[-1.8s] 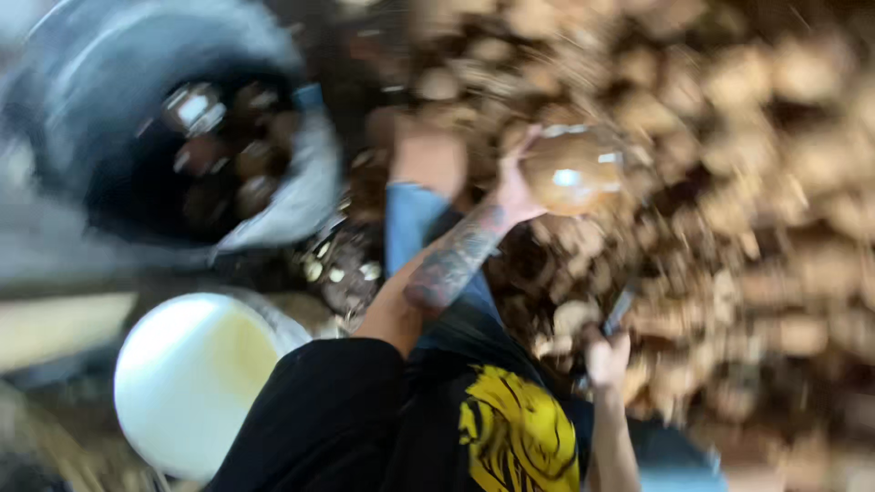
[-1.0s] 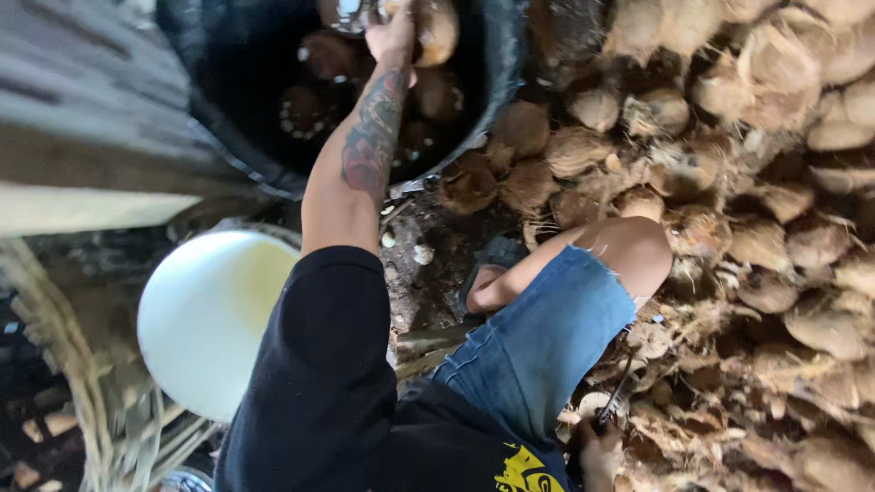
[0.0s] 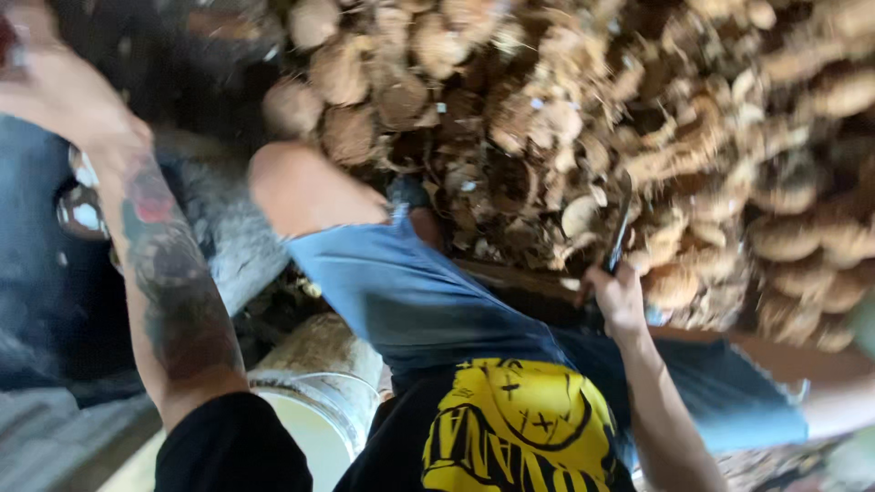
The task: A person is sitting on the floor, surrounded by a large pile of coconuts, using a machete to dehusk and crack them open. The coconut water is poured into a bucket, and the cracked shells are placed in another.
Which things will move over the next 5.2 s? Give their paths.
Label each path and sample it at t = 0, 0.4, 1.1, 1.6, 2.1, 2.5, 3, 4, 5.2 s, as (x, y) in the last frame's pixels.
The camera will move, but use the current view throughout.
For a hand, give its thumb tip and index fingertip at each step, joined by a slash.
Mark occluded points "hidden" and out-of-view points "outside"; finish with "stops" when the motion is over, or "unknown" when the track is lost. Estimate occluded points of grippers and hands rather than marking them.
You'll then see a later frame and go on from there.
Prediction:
machete: (619, 239) (656, 273) (650, 261) (634, 248) (651, 253) (637, 242) outside (605, 226) (590, 218)
hairy brown coconut: hidden hidden (503, 128) (515, 116) (514, 139) (543, 143) (549, 171) (547, 165) (544, 174)
left hand: outside/(16, 2) (561, 155)/(500, 129) (516, 95)/(509, 68) (551, 144)/(518, 98) (545, 152)/(507, 104) (492, 88)/(527, 92) (548, 135)/(522, 137) (547, 126)/(512, 134) (555, 131)/(515, 144)
right hand: (589, 284)/(584, 295) (632, 284)/(624, 291) (622, 273)/(614, 284) (608, 266)/(597, 278) (604, 279)/(591, 280) (593, 277)/(601, 279) (678, 337)/(667, 361) (577, 282)/(578, 317) (572, 292)/(575, 321)

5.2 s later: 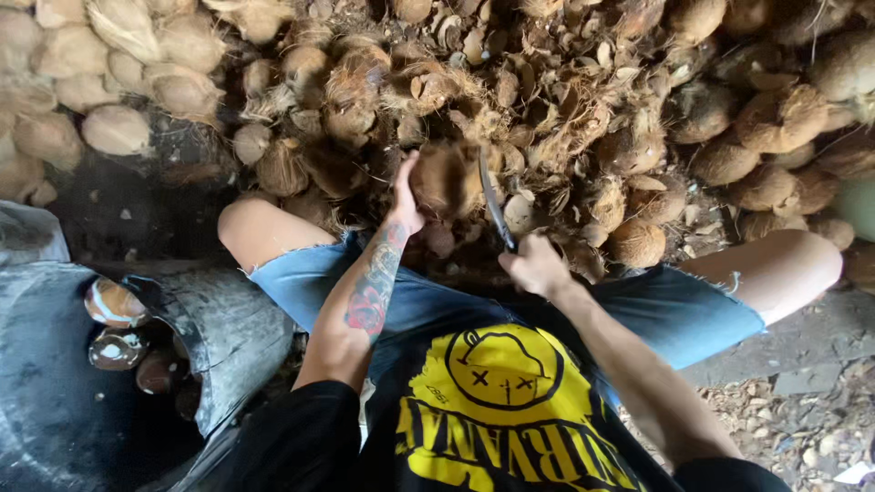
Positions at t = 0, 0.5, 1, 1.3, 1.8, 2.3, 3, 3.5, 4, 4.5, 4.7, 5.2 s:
machete: (494, 202) (483, 205) (567, 305) (490, 200) (485, 213) (567, 313) (553, 297) (688, 224) (492, 212) (487, 211) (477, 189) (492, 213)
left hand: (423, 140)/(420, 164) (413, 143)/(421, 154) (399, 151)/(425, 168) (395, 144)/(420, 160) (418, 149)/(428, 159) (433, 145)/(424, 162) (421, 163)/(426, 163) (410, 152)/(436, 157) (419, 152)/(436, 159) (405, 149)/(421, 153) (395, 134)/(419, 127) (406, 150)/(432, 158)
right hand: (502, 270)/(516, 297) (497, 259)/(506, 277) (490, 252)/(498, 259) (493, 274)/(507, 297) (491, 267)/(500, 269) (532, 290)/(528, 284) (496, 260)/(484, 256) (508, 300)/(507, 305) (489, 261)/(508, 293) (488, 271)/(498, 292) (495, 262)/(504, 273) (496, 270)/(507, 295)

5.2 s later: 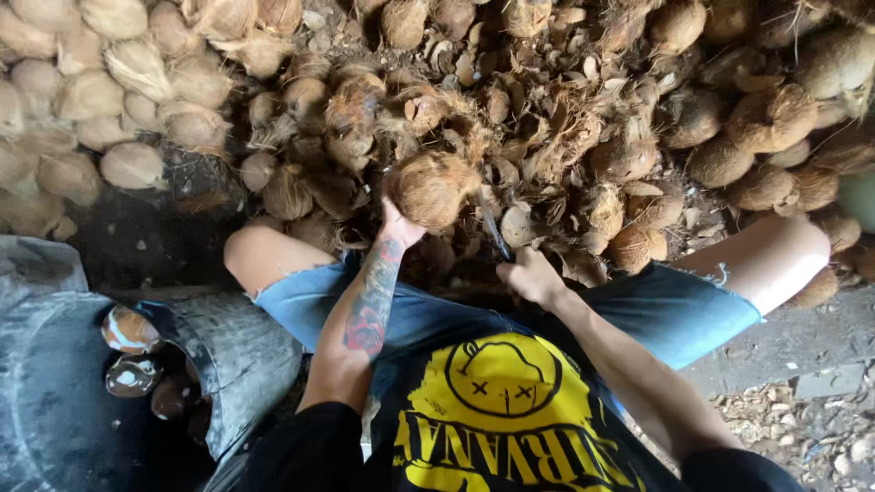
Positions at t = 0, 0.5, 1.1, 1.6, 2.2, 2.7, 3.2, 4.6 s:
machete: (492, 225) (469, 216) (471, 216) (493, 226) (454, 208) (504, 282) (519, 222) (559, 198)
hairy brown coconut: (429, 190) (421, 186) (418, 182) (427, 184) (417, 184) (413, 178) (417, 187) (431, 196)
left hand: (406, 169)/(433, 176) (398, 165)/(425, 166) (390, 166)/(415, 161) (388, 170)/(411, 162) (384, 171)/(411, 166) (383, 168)/(414, 164) (378, 170)/(412, 169) (378, 177)/(412, 177)
right hand: (498, 282)/(511, 306) (479, 278)/(498, 285) (481, 273)/(497, 280) (485, 257)/(489, 265) (477, 265)/(491, 271) (491, 267)/(485, 273) (495, 276)/(494, 275) (502, 313)/(508, 329)

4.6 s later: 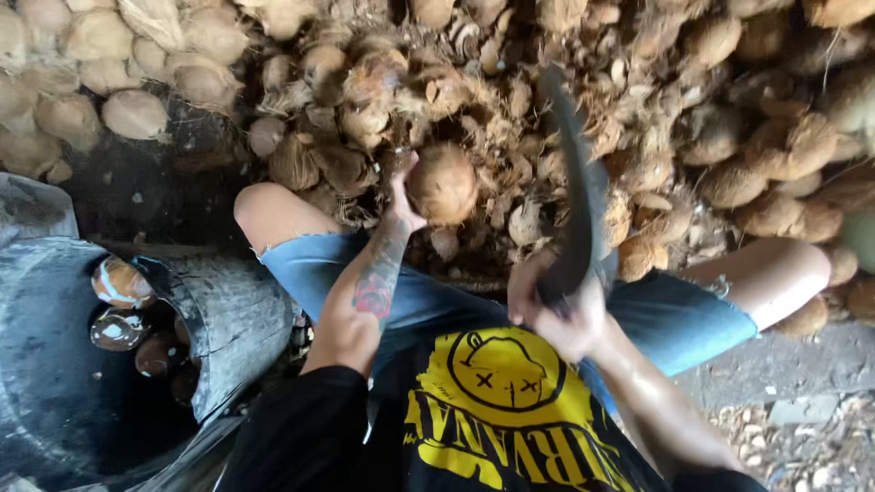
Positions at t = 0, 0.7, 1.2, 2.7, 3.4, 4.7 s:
machete: (580, 198) (596, 264) (539, 281) (477, 206) (501, 220) (535, 190)
hairy brown coconut: (442, 184) (432, 180) (435, 178) (431, 163) (426, 161) (437, 185)
left hand: (390, 160)/(425, 163) (407, 155)/(434, 154) (416, 153)/(421, 155) (404, 150)/(424, 146) (389, 145)/(417, 136) (406, 150)/(426, 156)
right hand: (510, 309)/(515, 326) (495, 305)/(501, 307) (494, 298)/(490, 301) (489, 276)/(503, 285) (485, 305)/(493, 307) (503, 284)/(506, 291)

